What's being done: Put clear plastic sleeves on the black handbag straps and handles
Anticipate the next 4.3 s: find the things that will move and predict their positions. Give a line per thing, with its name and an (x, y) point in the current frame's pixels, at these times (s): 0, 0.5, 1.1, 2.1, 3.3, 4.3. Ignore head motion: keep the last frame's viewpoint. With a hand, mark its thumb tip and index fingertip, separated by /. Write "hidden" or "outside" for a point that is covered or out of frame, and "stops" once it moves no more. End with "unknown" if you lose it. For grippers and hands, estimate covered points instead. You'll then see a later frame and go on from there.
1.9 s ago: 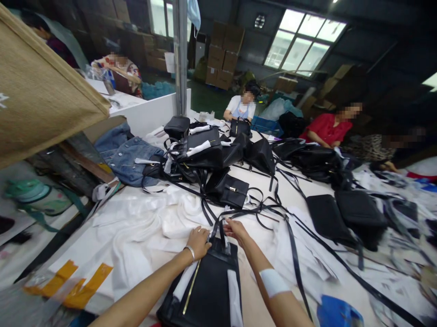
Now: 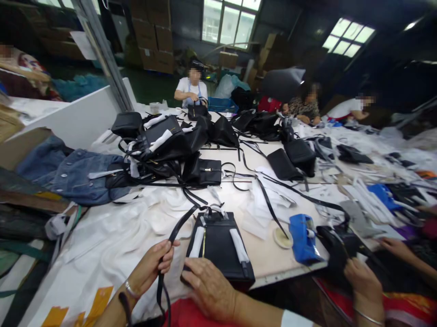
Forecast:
black handbag with long straps and gold zipper: (218, 247) (235, 238) (247, 240) (223, 238) (226, 241) (226, 235)
right hand: (191, 299)/(182, 280) (223, 263)/(219, 253) (206, 278)/(197, 255) (165, 250)/(166, 244) (185, 239)/(187, 242) (182, 248)/(182, 240)

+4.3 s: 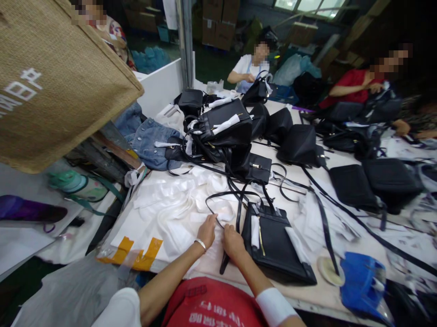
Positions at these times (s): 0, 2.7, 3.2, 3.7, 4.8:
right hand: (226, 236)/(226, 228) (349, 279)/(344, 288) unknown

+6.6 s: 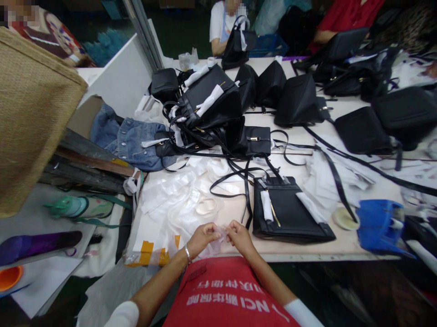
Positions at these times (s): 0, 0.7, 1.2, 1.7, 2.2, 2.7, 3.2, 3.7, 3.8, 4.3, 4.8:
black handbag with long straps and gold zipper: (290, 211) (290, 211) (291, 210) (292, 211) (292, 212) (295, 211) (296, 208) (303, 209) (302, 209) (298, 209) (293, 209)
long clear plastic sleeve: (218, 238) (210, 243) (208, 241) (211, 242) (214, 240) (214, 239) (226, 224) (243, 222) (242, 224) (236, 224) (228, 228)
left hand: (221, 235)/(218, 236) (214, 233)/(212, 235) (208, 234)/(207, 235) (211, 233)/(210, 235) (214, 231)/(210, 234) (213, 232)/(210, 236) (225, 224)/(228, 225) (241, 219)/(243, 222) (240, 221)/(241, 223) (233, 222)/(234, 225) (225, 219)/(226, 221)
right hand: (225, 226)/(230, 232) (237, 221)/(241, 221) (229, 217)/(232, 221) (221, 224)/(224, 226) (220, 227)/(221, 231) (224, 219)/(228, 222) (249, 218)/(247, 213) (256, 219)/(250, 213) (253, 217)/(248, 213) (242, 217)/(240, 215) (239, 222)/(241, 215)

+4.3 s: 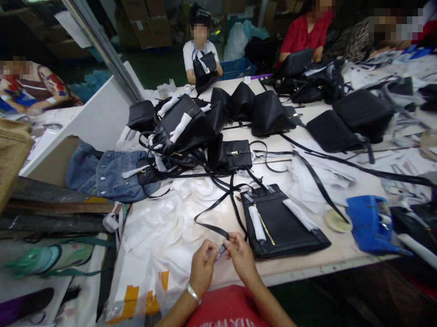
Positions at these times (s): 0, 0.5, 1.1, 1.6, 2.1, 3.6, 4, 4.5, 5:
long clear plastic sleeve: (220, 252) (216, 255) (218, 263) (207, 271) (209, 270) (213, 268) (217, 271) (215, 267) (214, 261)
left hand: (216, 249)/(218, 252) (211, 245)/(213, 248) (220, 261)/(218, 260) (211, 262)/(211, 266) (205, 264)/(206, 269) (213, 260)/(211, 266) (215, 267)/(216, 271) (213, 266)/(215, 269) (213, 254)/(212, 257)
right hand: (225, 243)/(225, 239) (227, 247)/(229, 236) (221, 254)/(225, 263) (239, 259)/(245, 256) (230, 249)/(231, 251) (223, 249)/(226, 255) (223, 260)/(229, 265) (219, 254)/(222, 254) (216, 254)/(218, 251)

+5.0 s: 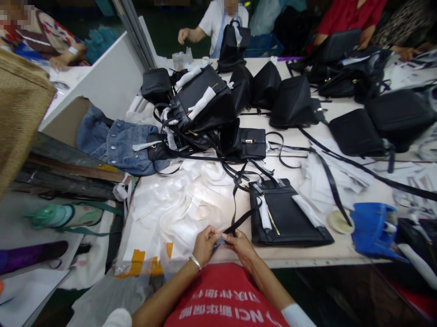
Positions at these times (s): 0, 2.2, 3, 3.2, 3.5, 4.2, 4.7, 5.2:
black handbag with long straps and gold zipper: (287, 214) (326, 241) (346, 258) (359, 278) (368, 286) (365, 259) (353, 249) (334, 237)
long clear plastic sleeve: (220, 242) outside outside outside outside outside (336, 317) (348, 295)
left hand: (220, 235)/(219, 238) outside outside outside outside outside (334, 304)/(326, 308) (349, 286)/(335, 286)
right hand: (223, 236)/(224, 233) (333, 291)/(323, 283) (348, 262)/(331, 258) (394, 240)/(377, 245) (419, 258)/(380, 257) (399, 289)/(366, 296) (420, 312)/(345, 250) (366, 285)/(334, 264)

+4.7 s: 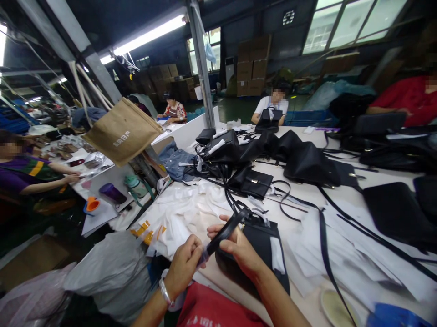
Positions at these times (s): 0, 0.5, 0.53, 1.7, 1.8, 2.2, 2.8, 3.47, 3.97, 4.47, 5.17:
black handbag with long straps and gold zipper: (256, 254) (258, 255) (259, 255) (262, 250) (261, 251) (261, 252) (261, 259) (251, 253) (251, 249) (250, 245) (256, 254)
long clear plastic sleeve: (203, 257) (216, 248) (217, 248) (218, 250) (217, 251) (217, 252) (222, 246) (216, 254) hidden hidden (205, 248)
black handbag with white-wrapped hardware: hidden hidden hidden hidden hidden (258, 202) (258, 202) (258, 202) (257, 206) (262, 192) (271, 169)
left hand: (204, 245)/(202, 254) (217, 242)/(215, 248) (217, 242)/(215, 248) (217, 241)/(216, 248) (216, 242)/(214, 249) (216, 243)/(214, 251) (215, 245)/(215, 249) (214, 247)/(214, 251) unknown
right hand: (223, 240)/(223, 219) (224, 242)/(222, 235) (225, 243)/(222, 236) (235, 228)/(222, 226) (238, 224)/(228, 222) (241, 226)/(234, 226) (237, 237)/(230, 234) (252, 241)/(253, 246) (278, 201)/(276, 201) unknown

